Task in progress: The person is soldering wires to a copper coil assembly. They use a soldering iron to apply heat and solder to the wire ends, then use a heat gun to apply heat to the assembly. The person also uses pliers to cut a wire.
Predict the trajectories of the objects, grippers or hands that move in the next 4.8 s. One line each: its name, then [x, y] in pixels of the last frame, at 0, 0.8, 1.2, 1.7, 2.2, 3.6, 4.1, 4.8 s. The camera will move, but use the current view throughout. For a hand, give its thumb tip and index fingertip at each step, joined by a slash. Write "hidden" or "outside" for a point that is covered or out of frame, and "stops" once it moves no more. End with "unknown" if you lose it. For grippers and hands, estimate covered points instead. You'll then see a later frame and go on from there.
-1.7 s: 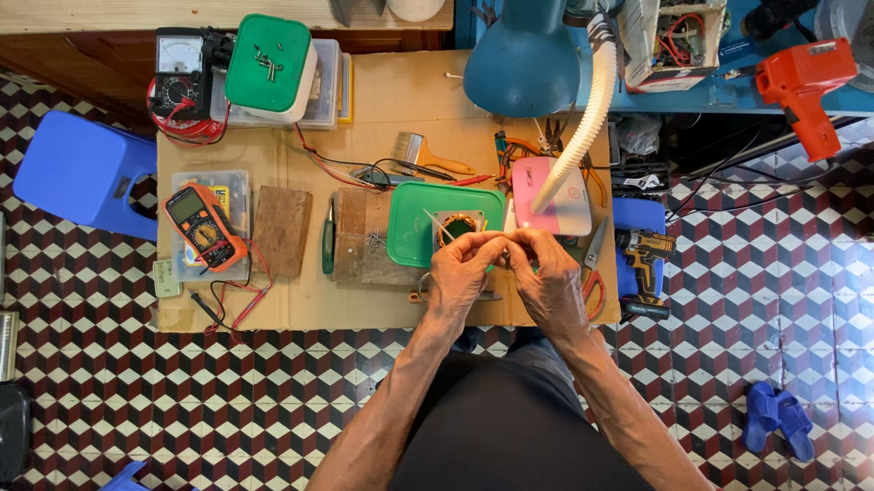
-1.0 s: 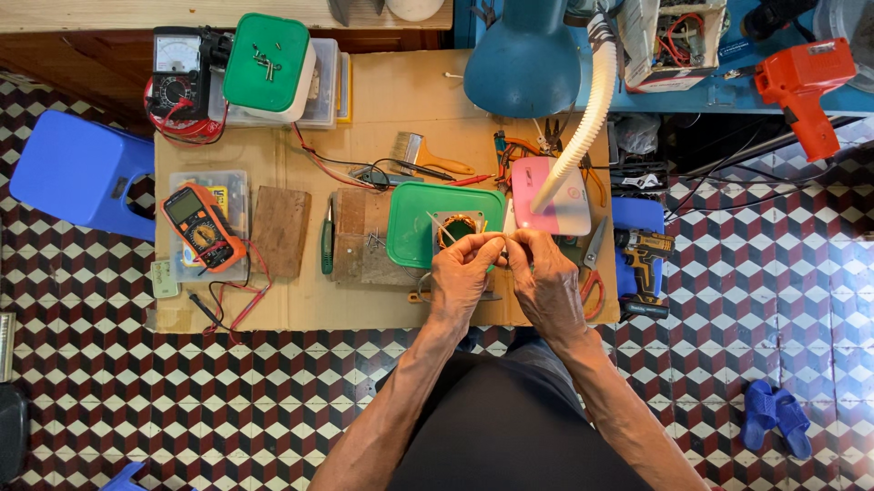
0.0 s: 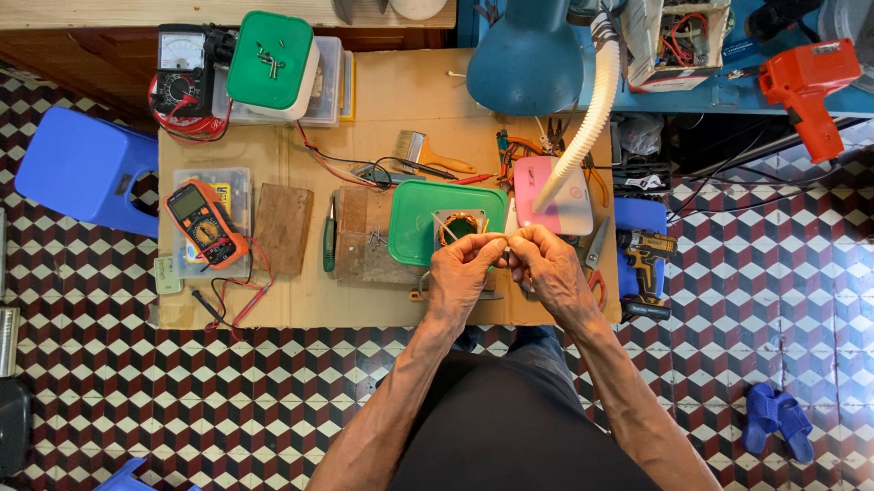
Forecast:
short thin wire piece: [507, 239] [507, 240] [503, 241] [505, 239] [499, 237] [522, 255] [520, 255] [501, 255]
left hand: [499, 242]/[505, 238] [499, 239]/[503, 236] [501, 247]/[500, 243] [503, 248]/[500, 241] [490, 268]/[480, 246] [532, 269]/[522, 263] [519, 267]/[518, 263] [495, 274]/[494, 269]
right hand: [516, 238]/[510, 252] [527, 235]/[509, 245] [511, 238]/[508, 242] [512, 235]/[510, 241] [514, 240]/[504, 229] [531, 231]/[517, 240] [521, 234]/[511, 242] [752, 122]/[800, 113]

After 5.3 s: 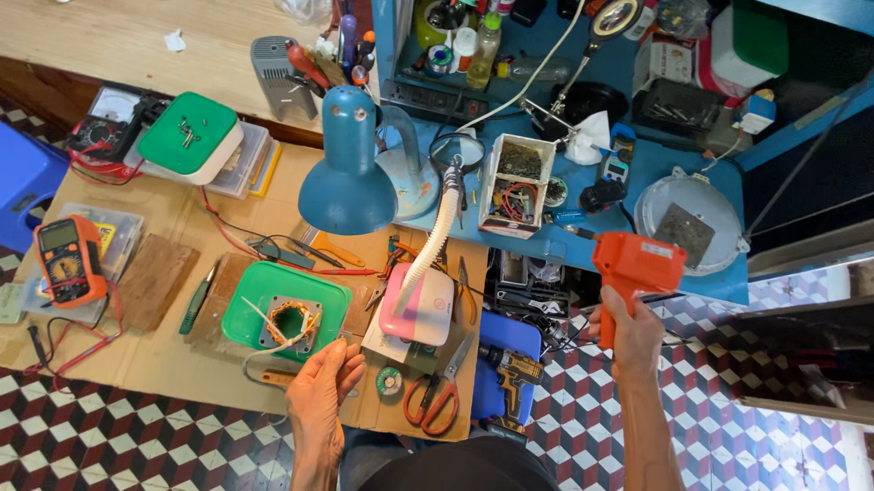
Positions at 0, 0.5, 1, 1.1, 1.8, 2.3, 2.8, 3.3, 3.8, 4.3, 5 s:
red soldering gun: [636, 267] [583, 181] [575, 172] [574, 169] [611, 245] [481, 355] [465, 349] [459, 345] [449, 342] [456, 334] [451, 355]
right hand: [607, 288]/[600, 292] [545, 206]/[552, 207] [541, 196]/[551, 201] [541, 195]/[549, 201] [558, 253]/[558, 255] [456, 373]/[457, 370] [443, 376]/[447, 371] [438, 371]/[442, 368] [429, 367]/[428, 361] [438, 361]/[436, 350] [436, 386]/[442, 373]

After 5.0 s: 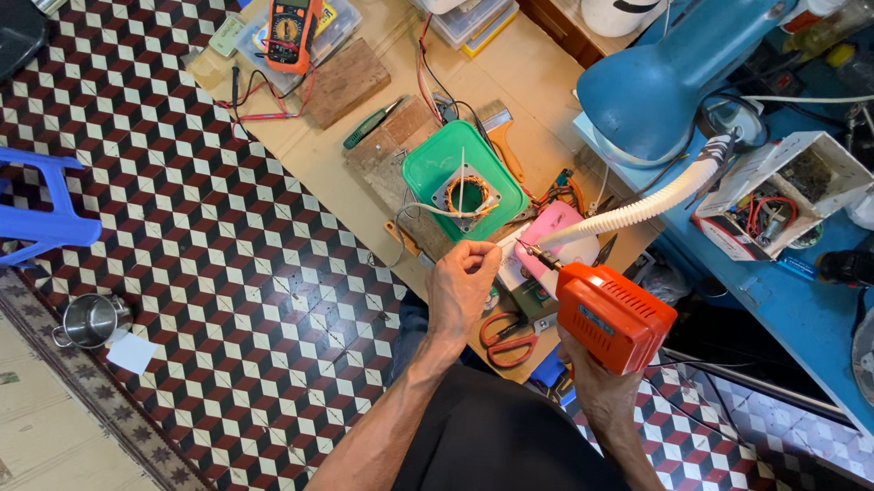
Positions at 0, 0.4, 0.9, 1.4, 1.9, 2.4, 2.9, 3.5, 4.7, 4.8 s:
red soldering gun: [613, 318] [611, 315] [611, 318] [607, 317] [608, 317] [611, 322] [605, 318] [602, 318] [689, 338] [725, 336]
short thin wire piece: [508, 244] [509, 245] [508, 248] [509, 249] [507, 248] [509, 249] [507, 249] [508, 250] [560, 310] [571, 314]
left hand: [498, 251]/[493, 252] [500, 252]/[495, 252] [500, 254]/[494, 254] [502, 254]/[495, 256] [501, 254]/[494, 256] [500, 255]/[495, 255] [502, 255]/[496, 257] [501, 260]/[493, 258] [550, 312]/[546, 307] [557, 315]/[555, 313]
right hand: [565, 333]/[571, 325] [562, 332]/[569, 330] [561, 333]/[569, 328] [560, 333]/[569, 327] [560, 333]/[568, 330] [561, 336]/[567, 328] [557, 335]/[567, 328] [557, 336]/[565, 329] [633, 328]/[624, 330] [672, 332]/[654, 333]

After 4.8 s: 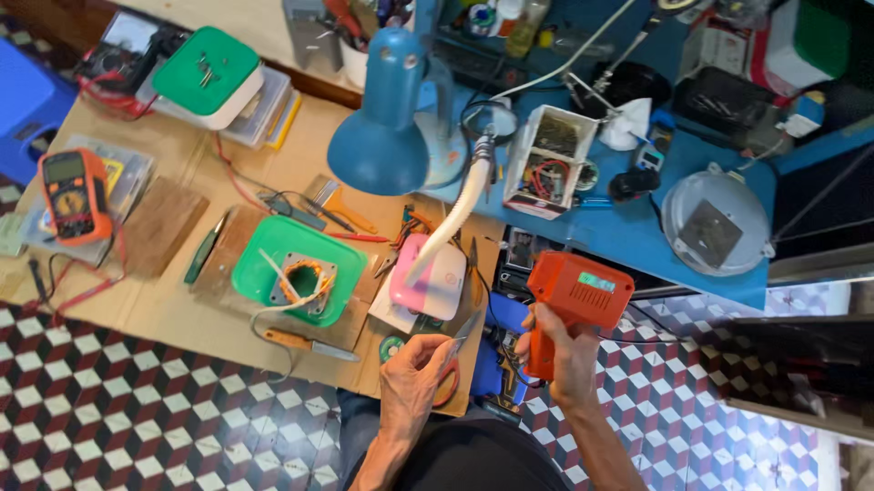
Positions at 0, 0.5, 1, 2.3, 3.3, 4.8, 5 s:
red soldering gun: [576, 295] [636, 238] [645, 239] stops
short thin wire piece: [462, 338] [475, 342] [469, 313] [388, 285] [357, 277] [353, 285] [355, 285]
left hand: [449, 346]/[450, 344] [460, 350]/[461, 348] [452, 318]/[458, 318] [284, 318]/[301, 321] [299, 279]/[304, 271] [340, 285]/[340, 286] [341, 285]/[342, 286]
right hand: [540, 312]/[532, 318] [618, 250]/[612, 271] [609, 280]/[605, 277] [398, 289]/[394, 281] [366, 286]/[366, 281] [368, 285]/[381, 269] [372, 284]/[386, 271]

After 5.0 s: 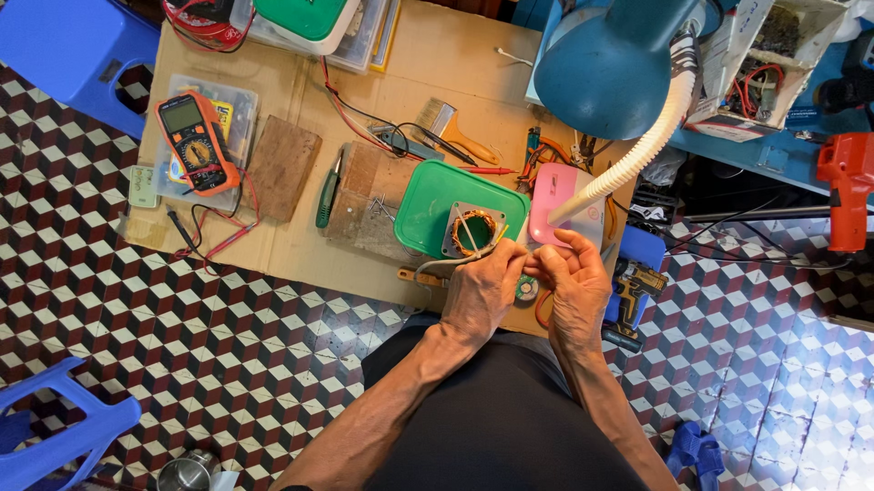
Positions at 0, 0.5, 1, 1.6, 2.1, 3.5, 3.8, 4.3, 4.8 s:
left hand: [522, 257]/[520, 256] [519, 258]/[519, 253] [521, 259]/[517, 249] [523, 256]/[522, 252] [523, 257]/[522, 251] [523, 261]/[522, 255] [522, 260]/[520, 254] [517, 284]/[514, 254] [497, 267]/[491, 257]
right hand: [549, 250]/[555, 233] [561, 250]/[543, 244] [551, 254]/[537, 254] [550, 251]/[536, 253] [540, 259]/[551, 228] [555, 252]/[564, 227] [552, 256]/[543, 251] [552, 257]/[544, 256] [541, 264]/[538, 257]

